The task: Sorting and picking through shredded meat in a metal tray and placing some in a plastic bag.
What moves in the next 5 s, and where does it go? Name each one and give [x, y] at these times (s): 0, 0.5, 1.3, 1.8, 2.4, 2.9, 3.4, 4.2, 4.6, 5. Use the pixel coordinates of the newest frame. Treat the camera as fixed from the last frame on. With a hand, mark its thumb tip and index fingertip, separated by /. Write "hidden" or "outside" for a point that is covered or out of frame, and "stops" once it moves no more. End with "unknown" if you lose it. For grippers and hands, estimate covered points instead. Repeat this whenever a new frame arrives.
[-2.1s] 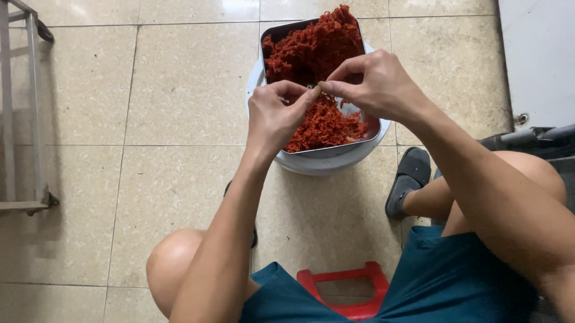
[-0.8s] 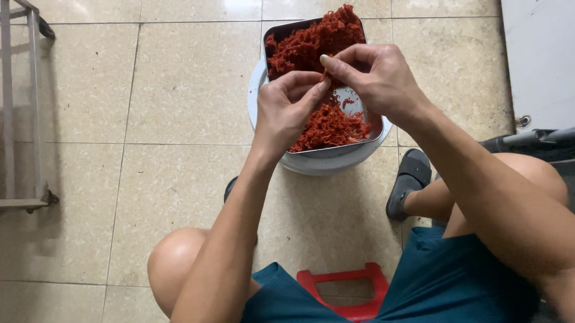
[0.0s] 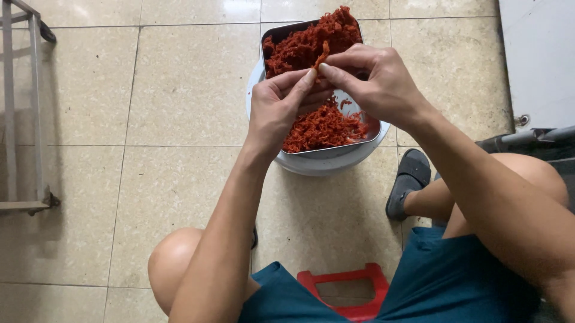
small piece of red shredded meat: [320, 61] [318, 68] [319, 72] [322, 67] [325, 63] [323, 72] [322, 70] [317, 70] stops
left hand: [313, 77]/[321, 72] [312, 83]/[314, 71] [316, 82]/[316, 75] [310, 78]/[311, 71] [298, 80]/[299, 53] [317, 84]/[320, 82] [316, 86]/[321, 81] [312, 86]/[314, 83] [315, 87]/[319, 83] [318, 88]/[322, 86]
right hand: [326, 74]/[321, 67] [325, 83]/[322, 79] [324, 66]/[323, 72] [343, 55]/[338, 63] [339, 55]/[330, 58] [327, 67]/[323, 71] [331, 65]/[323, 69] [337, 65]/[334, 62] [326, 76]/[321, 74] [323, 80]/[321, 78]

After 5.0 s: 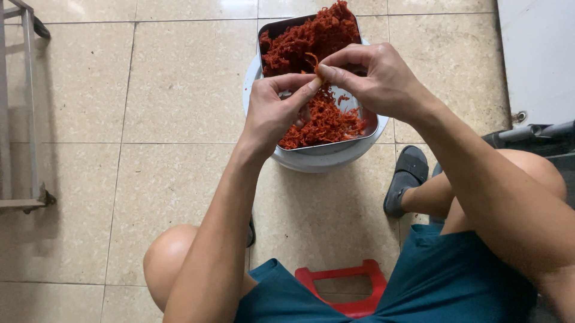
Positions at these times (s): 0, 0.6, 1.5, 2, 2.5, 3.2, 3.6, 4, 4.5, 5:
small piece of red shredded meat: [317, 69] [313, 71] [314, 69] [318, 69] [313, 70] [314, 80] [315, 75] [313, 82] stops
left hand: [318, 85]/[322, 83] [314, 85]/[316, 76] [308, 81]/[308, 77] [321, 87]/[320, 82] [308, 78]/[315, 75] [311, 84]/[317, 88] [314, 85]/[317, 86] [312, 93]/[314, 94] [305, 90]/[314, 91] [314, 87]/[315, 99]
right hand: [323, 77]/[321, 75] [325, 81]/[322, 77] [323, 75]/[321, 74] [325, 69]/[324, 68] [323, 76]/[319, 70] [322, 76]/[322, 79] [323, 75]/[323, 76] [335, 57]/[335, 60] [331, 84]/[329, 75] [325, 87]/[319, 82]

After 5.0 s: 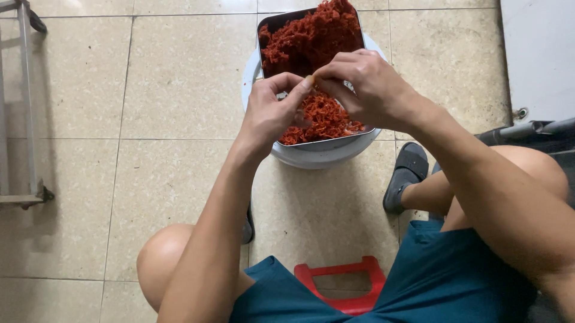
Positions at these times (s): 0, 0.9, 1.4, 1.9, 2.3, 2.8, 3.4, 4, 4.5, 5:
small piece of red shredded meat: [314, 79] [314, 73] [315, 67] [317, 65] [297, 68] [316, 71] [303, 62] [316, 68] stops
left hand: [312, 84]/[314, 96] [309, 93]/[294, 42] [313, 84]/[315, 81] [305, 79]/[310, 76] [293, 80]/[296, 78] [312, 84]/[314, 77] [299, 77]/[306, 77] [310, 81]/[317, 81] [308, 83]/[309, 75] [311, 81]/[312, 72]
right hand: [323, 84]/[317, 79] [323, 74]/[322, 79] [316, 70]/[319, 75] [334, 60]/[330, 64] [353, 36]/[348, 44] [319, 72]/[322, 83] [325, 78]/[326, 75] [320, 76]/[314, 75] [326, 73]/[318, 69] [320, 77]/[317, 74]

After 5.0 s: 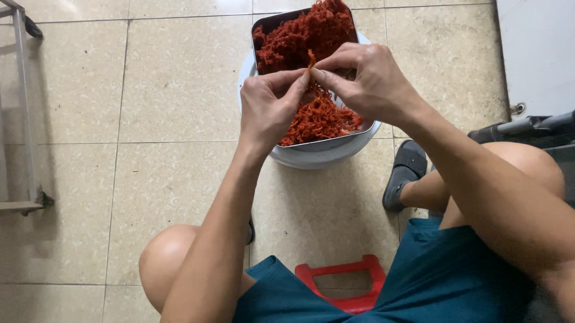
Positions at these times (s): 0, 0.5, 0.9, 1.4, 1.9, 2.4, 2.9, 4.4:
small piece of red shredded meat: [311, 63] [308, 67] [312, 60] [318, 60] [316, 63] [312, 63] [308, 67] [320, 94]
left hand: [308, 80]/[309, 71] [304, 79]/[305, 72] [279, 74]/[282, 67] [295, 74]/[298, 51] [313, 78]/[314, 73] [308, 74]/[312, 71] [305, 73]/[312, 70] [311, 98]/[304, 100]
right hand: [318, 75]/[314, 72] [318, 72]/[315, 70] [320, 70]/[320, 66] [326, 66]/[323, 62] [321, 65]/[319, 63] [322, 66]/[319, 63] [318, 72]/[315, 69] [331, 94]/[335, 85]

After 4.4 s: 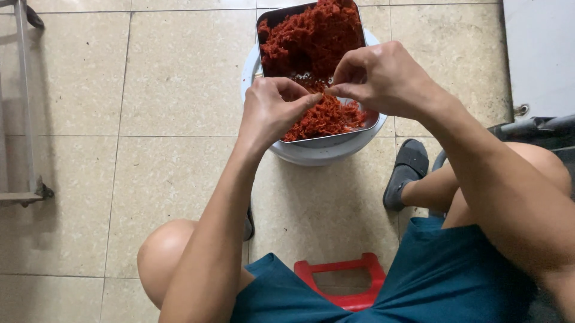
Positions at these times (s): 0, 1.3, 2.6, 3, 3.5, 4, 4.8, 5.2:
small piece of red shredded meat: [324, 92] [318, 67] [323, 68] [319, 72] [319, 62] [320, 66] [318, 71] [318, 74]
left hand: [315, 96]/[308, 99] [321, 88]/[303, 49] [318, 80]/[322, 80] [313, 79]/[315, 78] [315, 76]/[316, 74] [318, 80]/[321, 79] [315, 79]/[317, 76] [314, 85]/[318, 78]
right hand: [335, 93]/[339, 83] [320, 76]/[323, 75] [320, 67]/[324, 74] [322, 76]/[327, 82] [325, 76]/[321, 72] [328, 73]/[323, 67] [326, 72]/[322, 64] [324, 74]/[323, 74]

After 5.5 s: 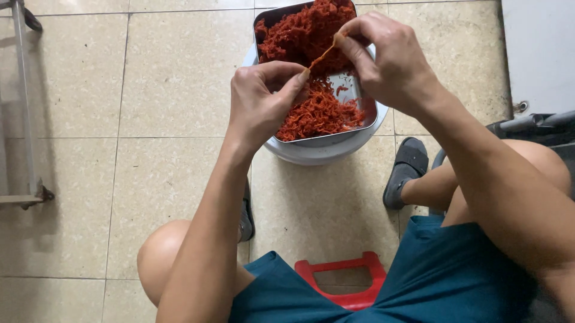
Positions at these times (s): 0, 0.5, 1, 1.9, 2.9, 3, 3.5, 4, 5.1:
small piece of red shredded meat: [321, 57] [317, 65] [314, 82] [314, 74] [325, 62] [324, 72] hidden hidden hidden
pile of finely shredded red meat: [319, 115] [319, 115] [319, 115] [319, 115] [319, 115] [319, 115] [319, 115] [318, 113] [308, 109]
left hand: [304, 78]/[308, 73] [309, 78]/[310, 73] [308, 86]/[311, 76] [309, 80]/[305, 60] [289, 67]/[292, 58] [294, 68]/[297, 61] [298, 108]/[306, 98] [297, 119]/[301, 115] [304, 136]/[304, 129]
right hand: [338, 41]/[340, 46] [325, 69]/[321, 63] [341, 41]/[342, 44] [321, 78]/[315, 72] [333, 70]/[332, 64] [330, 74]/[335, 75] [353, 86]/[348, 80] [343, 106]/[338, 97] [325, 126]/[316, 123]

